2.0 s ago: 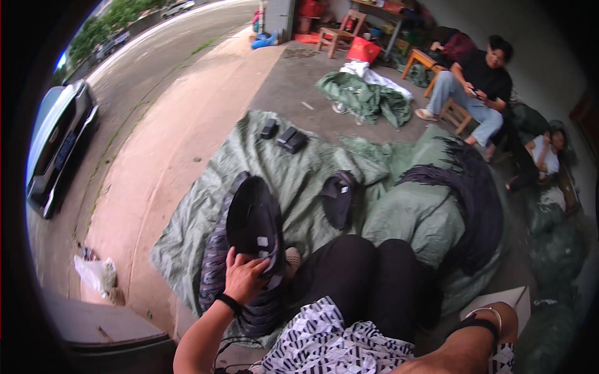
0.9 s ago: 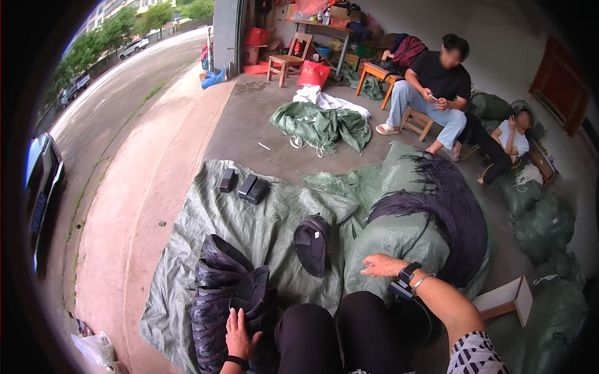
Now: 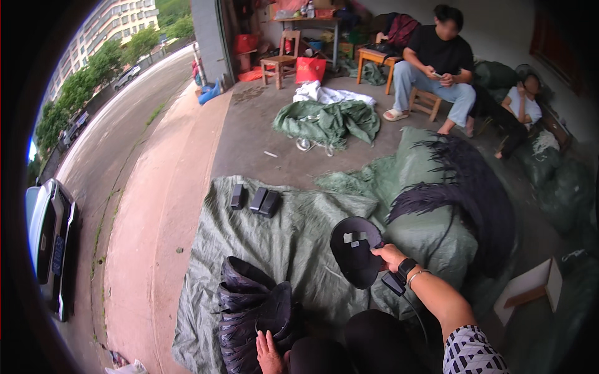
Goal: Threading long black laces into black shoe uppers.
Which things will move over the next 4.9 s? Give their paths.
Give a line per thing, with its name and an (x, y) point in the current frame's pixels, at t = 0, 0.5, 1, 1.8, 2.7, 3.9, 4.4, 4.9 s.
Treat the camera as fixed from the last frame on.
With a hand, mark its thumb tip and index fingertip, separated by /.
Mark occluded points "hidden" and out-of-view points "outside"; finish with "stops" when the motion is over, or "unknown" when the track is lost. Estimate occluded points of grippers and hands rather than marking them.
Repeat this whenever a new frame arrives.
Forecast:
black shoe upper: (357, 252) (443, 299) outside (350, 369) (350, 340) (371, 362) (367, 355) (365, 361)
long black shoelace: hidden hidden hidden hidden hidden (538, 307) (395, 332) (385, 356)
left hand: (287, 349)/(266, 332) (274, 358)/(259, 336) outside outside/(281, 341) (354, 364)/(326, 330) (365, 363)/(329, 322) (358, 366)/(320, 326) (354, 373)/(321, 334)
right hand: (371, 249)/(369, 251) (484, 342)/(474, 347) outside (355, 346)/(346, 321) (452, 274)/(447, 275) unknown

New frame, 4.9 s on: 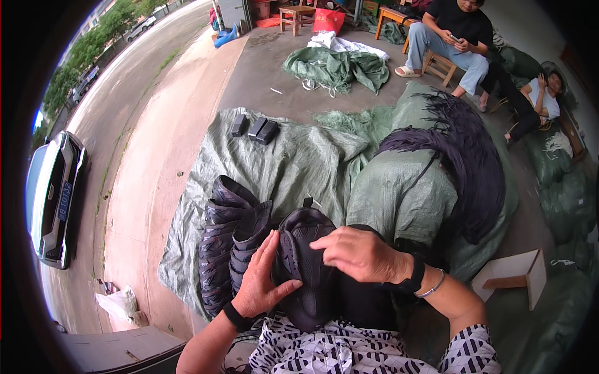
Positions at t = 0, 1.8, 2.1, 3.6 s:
black shoe upper: (307, 266) (306, 242) (302, 266) hidden
long black shoelace: (328, 266) hidden hidden (322, 285)
right hand: (332, 260)/(332, 256) (322, 276)/(327, 273) (323, 279)/(326, 276) (326, 283)/(328, 281)

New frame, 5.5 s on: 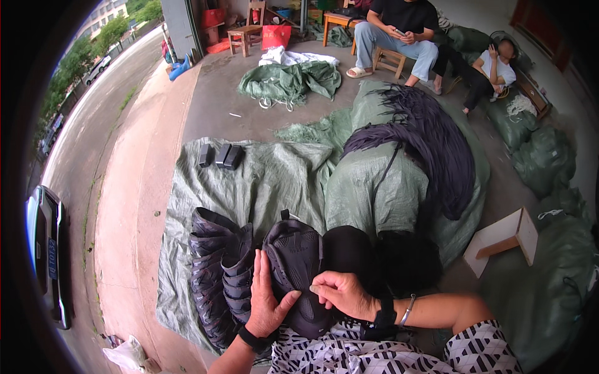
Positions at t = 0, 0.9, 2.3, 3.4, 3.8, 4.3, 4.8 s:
long black shoelace: (314, 290) (310, 291) (266, 302) (373, 285) (315, 284) (302, 295) (314, 284)
right hand: (313, 289)/(313, 291) (315, 292)/(317, 289) (356, 279)/(337, 276) (511, 256)/(507, 262) (507, 296)/(502, 301) (347, 253)/(341, 227) (335, 267)/(329, 259)

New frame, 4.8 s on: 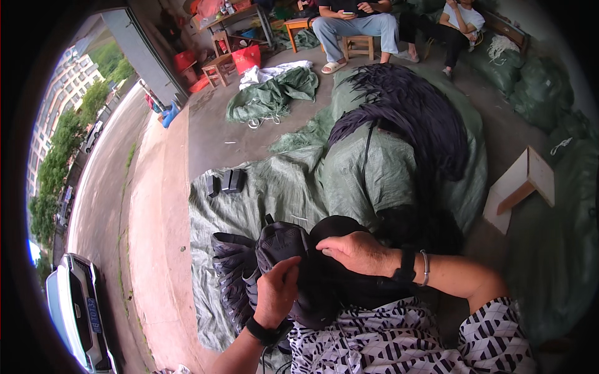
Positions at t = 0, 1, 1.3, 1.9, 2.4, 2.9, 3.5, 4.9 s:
long black shoelace: (311, 276) hidden hidden hidden hidden hidden hidden (293, 295)
left hand: (296, 270)/(300, 263) (313, 280)/(309, 275) (311, 275)/(309, 269) (314, 275)/(312, 272) (313, 275)/(311, 271) (300, 269)/(302, 267) (305, 269)/(302, 276) (283, 275)/(278, 267)
right hand: (326, 255)/(320, 249) (326, 279)/(325, 276) (324, 274)/(324, 271) (320, 278)/(320, 281) (321, 278)/(315, 263) (322, 284)/(317, 272) (319, 280)/(313, 272) (297, 282)/(299, 278)

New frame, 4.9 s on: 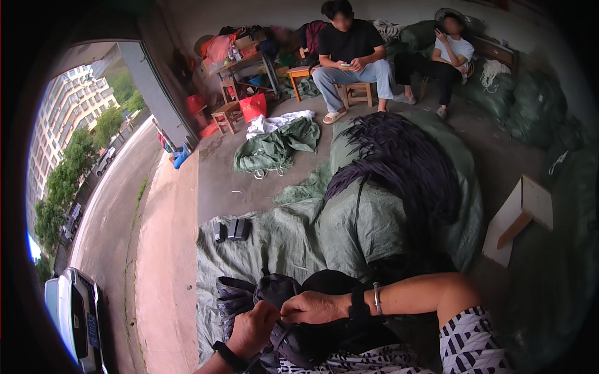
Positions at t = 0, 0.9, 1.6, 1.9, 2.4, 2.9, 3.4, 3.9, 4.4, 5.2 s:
black shoe upper: (288, 313) (292, 312) (293, 311) (295, 311) (292, 308) (288, 302) (287, 302) (288, 300) (290, 302) (286, 310)
long black shoelace: (284, 333) (293, 330) (295, 318) (297, 321) (293, 328) (289, 321) (288, 323) hidden hidden (268, 299)
left hand: (275, 315)/(272, 309) (273, 325)/(278, 322) (294, 334)/(293, 337) (293, 334)/(292, 338) (294, 332)/(288, 335) (290, 333)/(279, 333) (293, 334)/(281, 324) (293, 336)/(284, 327) (296, 337)/(286, 331) (286, 323)/(279, 313)
right hand: (288, 323)/(291, 319) (296, 318)/(302, 322) (283, 300)/(281, 304) (293, 315)/(293, 318) (289, 318)/(299, 328) (288, 324)/(288, 327) (296, 322)/(295, 321) (296, 324)/(291, 329) (301, 324)/(300, 328) (276, 290)/(275, 286)

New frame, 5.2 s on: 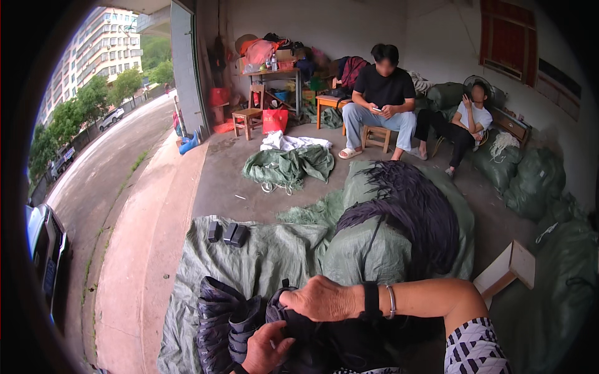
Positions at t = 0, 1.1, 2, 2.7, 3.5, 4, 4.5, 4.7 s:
long black shoelace: (285, 313) (281, 317) (357, 241) (459, 257) (329, 322) (319, 338) (313, 302) (318, 338)
left hand: (293, 340)/(286, 329) (295, 339)/(287, 329) (299, 347)/(295, 331) (320, 341)/(321, 319) (320, 336)/(321, 334) (319, 339)/(316, 330) (311, 363)/(276, 323) (303, 359)/(281, 334)
right hand: (295, 305)/(296, 301) (281, 313)/(273, 317) (407, 95)/(402, 95) (568, 67)/(560, 53) (340, 288)/(339, 296) (312, 325)/(316, 329) (315, 265)/(312, 263) (330, 333)/(341, 329)

